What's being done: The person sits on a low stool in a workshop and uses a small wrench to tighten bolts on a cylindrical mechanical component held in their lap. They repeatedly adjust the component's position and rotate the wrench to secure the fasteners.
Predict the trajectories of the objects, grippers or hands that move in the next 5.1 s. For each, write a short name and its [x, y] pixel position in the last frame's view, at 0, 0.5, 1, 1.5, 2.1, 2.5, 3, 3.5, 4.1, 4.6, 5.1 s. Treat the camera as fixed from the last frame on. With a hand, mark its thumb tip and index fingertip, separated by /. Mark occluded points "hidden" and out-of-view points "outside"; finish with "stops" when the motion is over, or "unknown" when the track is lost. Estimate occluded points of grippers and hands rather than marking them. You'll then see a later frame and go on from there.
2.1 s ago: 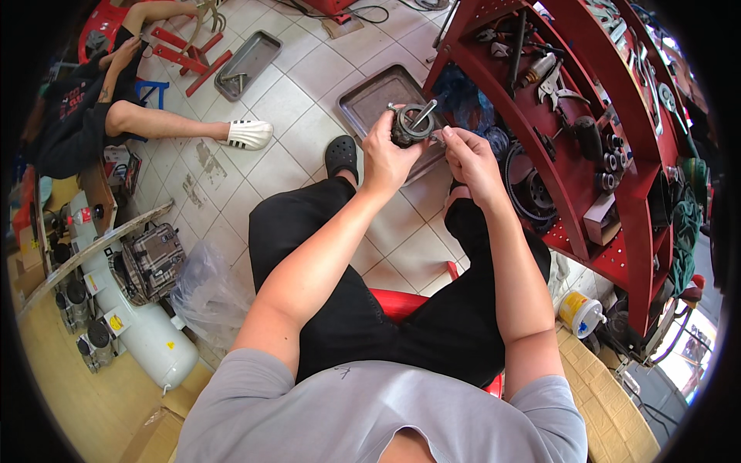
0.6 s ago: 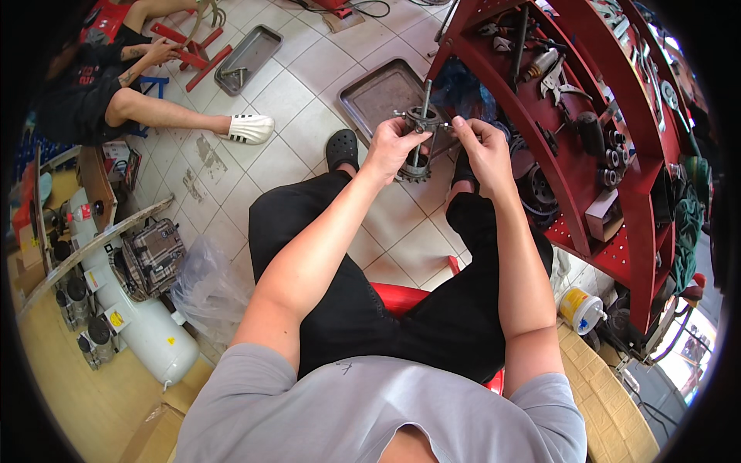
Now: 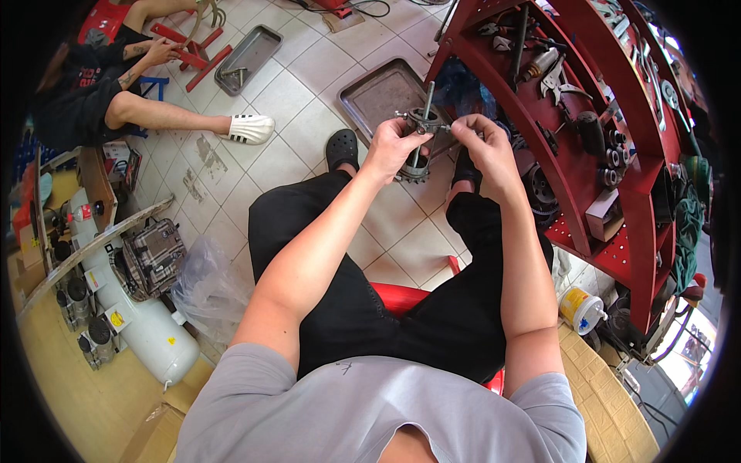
right hand: [456, 124]/[456, 133] [456, 125]/[458, 141] [456, 123]/[456, 141] [454, 128]/[456, 137] [458, 118]/[455, 135] [457, 122]/[456, 136] [457, 120]/[457, 136] [452, 123]/[455, 124] [454, 127]/[451, 123] [447, 111]/[442, 131] [449, 129]/[447, 117]

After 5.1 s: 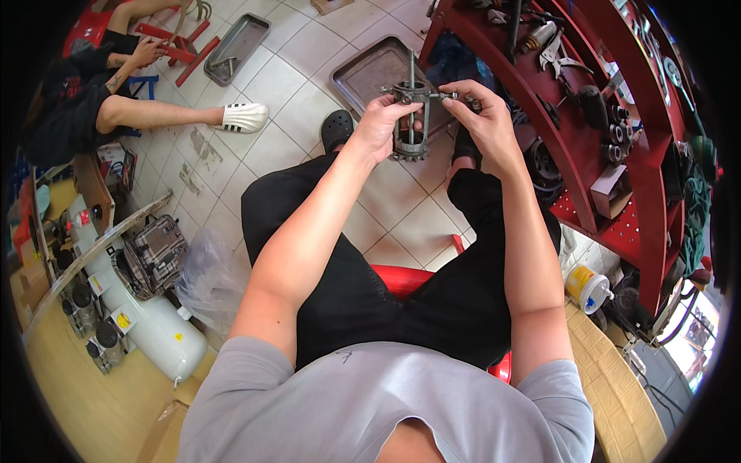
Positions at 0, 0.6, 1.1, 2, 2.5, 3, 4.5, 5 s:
cylindrical metal puller with threaded rod and sprocket: [411, 117] [412, 118] [402, 114] [379, 111] [380, 112] [384, 112] [385, 107] [385, 122]
silver bolt: [441, 95] [441, 100] [457, 94] hidden hidden hidden hidden hidden
silver bolt: [387, 89] [388, 91] [377, 90] [353, 103] [353, 105] [357, 106] [355, 97] [358, 110]
left hand: [415, 102]/[419, 101] [418, 104]/[420, 103] [405, 97]/[406, 98] [382, 103]/[386, 101] [384, 106]/[390, 103] [389, 108]/[393, 103] [388, 102]/[391, 95] [389, 112]/[391, 113]
right hand: [447, 103]/[444, 90] [452, 89]/[448, 112] [466, 95]/[461, 100] [412, 129]/[415, 131] [431, 103]/[436, 102] [435, 111]/[439, 110] [410, 152]/[414, 144] [405, 154]/[404, 154]

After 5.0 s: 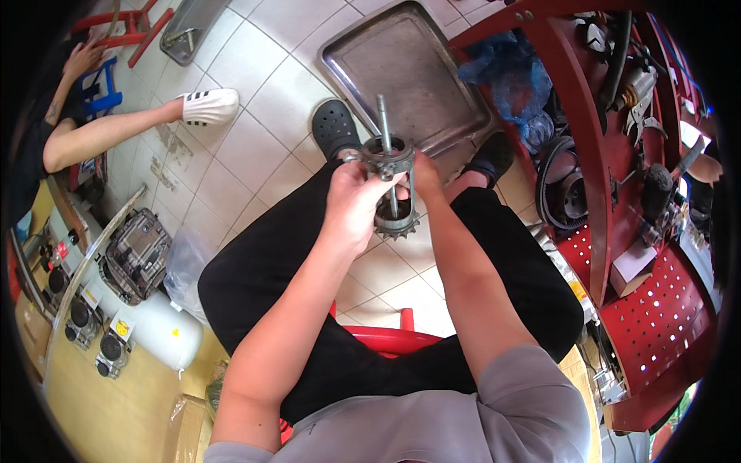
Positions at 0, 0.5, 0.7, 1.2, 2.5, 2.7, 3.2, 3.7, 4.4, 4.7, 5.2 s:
cylindrical metal puller with threaded rod and sprocket: [391, 183] [411, 167] [409, 166] [420, 151] [393, 152] [397, 145] [397, 253] [402, 212] [398, 210] [394, 208] [394, 204]
silver bolt: hidden hidden hidden hidden [419, 155] [425, 169] [459, 265] [463, 222] [451, 217] [455, 218] [456, 213]
silver bolt: [351, 157] [395, 144] hidden hidden hidden hidden hidden hidden hidden hidden hidden
left hand: [400, 170]/[403, 165] [419, 152]/[420, 156] [416, 155]/[416, 162] [416, 150]/[414, 138] [403, 141]/[401, 146] [415, 131]/[407, 135] [438, 254]/[423, 235] [442, 220]/[424, 196] [439, 218]/[420, 192] [436, 213]/[417, 185] [434, 209]/[421, 182]
right hand: [412, 156]/[411, 153] [432, 134]/[421, 149] [427, 135]/[420, 153] [438, 133]/[429, 140] [427, 147]/[424, 144] [451, 137]/[446, 136] [472, 264]/[470, 254] [492, 202]/[477, 233] [460, 222]/[477, 237] [452, 231]/[468, 242] [463, 215]/[472, 232]

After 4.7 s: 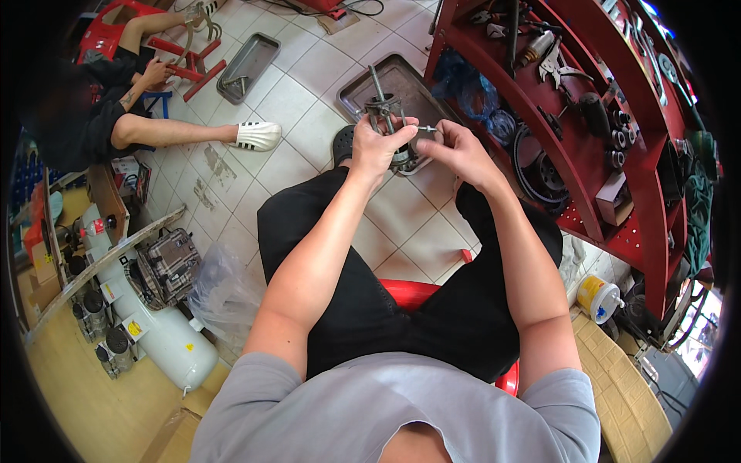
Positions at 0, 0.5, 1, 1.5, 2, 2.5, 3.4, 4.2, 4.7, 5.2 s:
cylindrical metal puller with threaded rod and sprocket: [391, 132] [392, 131] [389, 132] [386, 129] [385, 128] [384, 129] [307, 93] [415, 128] [410, 116] [401, 109]
silver bolt: [426, 128] [427, 129] [423, 129] [421, 128] [421, 127] [421, 126] [450, 150] hidden hidden hidden
silver bolt: hidden hidden hidden hidden hidden hidden hidden [408, 124] [397, 115] [385, 112]
left hand: [415, 129]/[402, 118] [414, 128]/[404, 117] [410, 125]/[403, 115] [407, 123]/[400, 113] [407, 122]/[398, 113] [407, 122]/[397, 114] [318, 70]/[317, 69] [423, 135]/[414, 127] [418, 121]/[413, 117] [408, 110]/[401, 110]
right hand: [425, 133]/[441, 149] [430, 126]/[443, 144] [430, 131]/[432, 139] [433, 122]/[432, 124] [436, 122]/[431, 122] [436, 122]/[434, 125] [441, 125]/[445, 142] [384, 124]/[389, 118] [386, 125]/[392, 119] [383, 129]/[390, 127]

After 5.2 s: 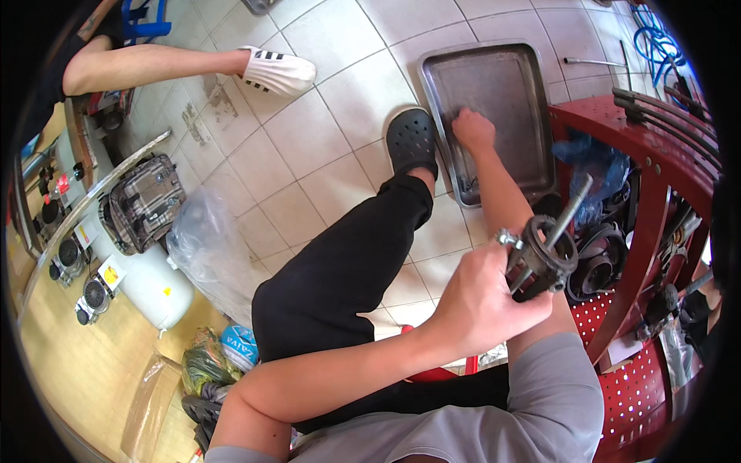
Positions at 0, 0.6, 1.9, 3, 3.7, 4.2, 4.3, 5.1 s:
cylindrical metal puller with threaded rod and sprocket: [533, 263] [452, 195] [507, 315] [443, 399] [438, 399] [444, 408] [444, 413] outside
silver bolt: [507, 238] [373, 156] [521, 295] [436, 402] hidden hidden hidden outside
left hand: [541, 283]/[531, 262] [506, 183]/[492, 164] [536, 322]/[535, 306] [430, 406]/[437, 397] [426, 407]/[427, 382] [424, 425]/[422, 404] [425, 426]/[420, 402] outside
right hand: [450, 117]/[459, 117] [460, 180]/[462, 178] [539, 286]/[549, 264] [445, 418]/[456, 395] [435, 417]/[455, 395] [440, 424]/[456, 404] [439, 430]/[456, 411] outside

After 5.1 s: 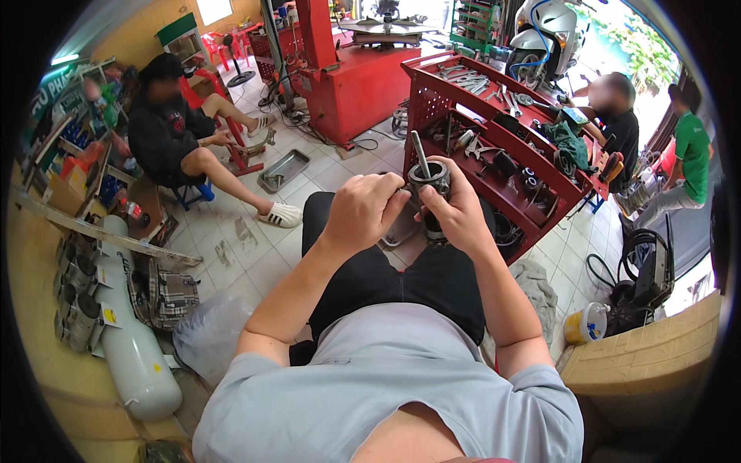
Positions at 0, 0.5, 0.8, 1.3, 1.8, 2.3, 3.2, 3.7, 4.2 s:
cylindrical metal puller with threaded rod and sprocket: [432, 197] [438, 197] [436, 199] [438, 197] [453, 203] [446, 204] stops
silver bolt: [406, 185] [410, 194] [412, 197] [415, 202] [419, 209] [412, 212] [408, 211] [409, 206] [408, 201]
left hand: [406, 191]/[394, 189] [411, 197]/[406, 195] [408, 199]/[404, 199] [410, 195]/[406, 202] [422, 217]/[418, 203] [417, 219]/[415, 202] [416, 216]/[409, 200] [413, 206]/[409, 193] [410, 202]/[407, 188]
right hand: [418, 187]/[424, 168] [422, 198]/[435, 169] [421, 201]/[434, 171] [423, 206]/[439, 168] [417, 231]/[455, 165] [416, 235]/[449, 167] [413, 230]/[440, 170] [421, 215]/[440, 170] [422, 208]/[439, 170]

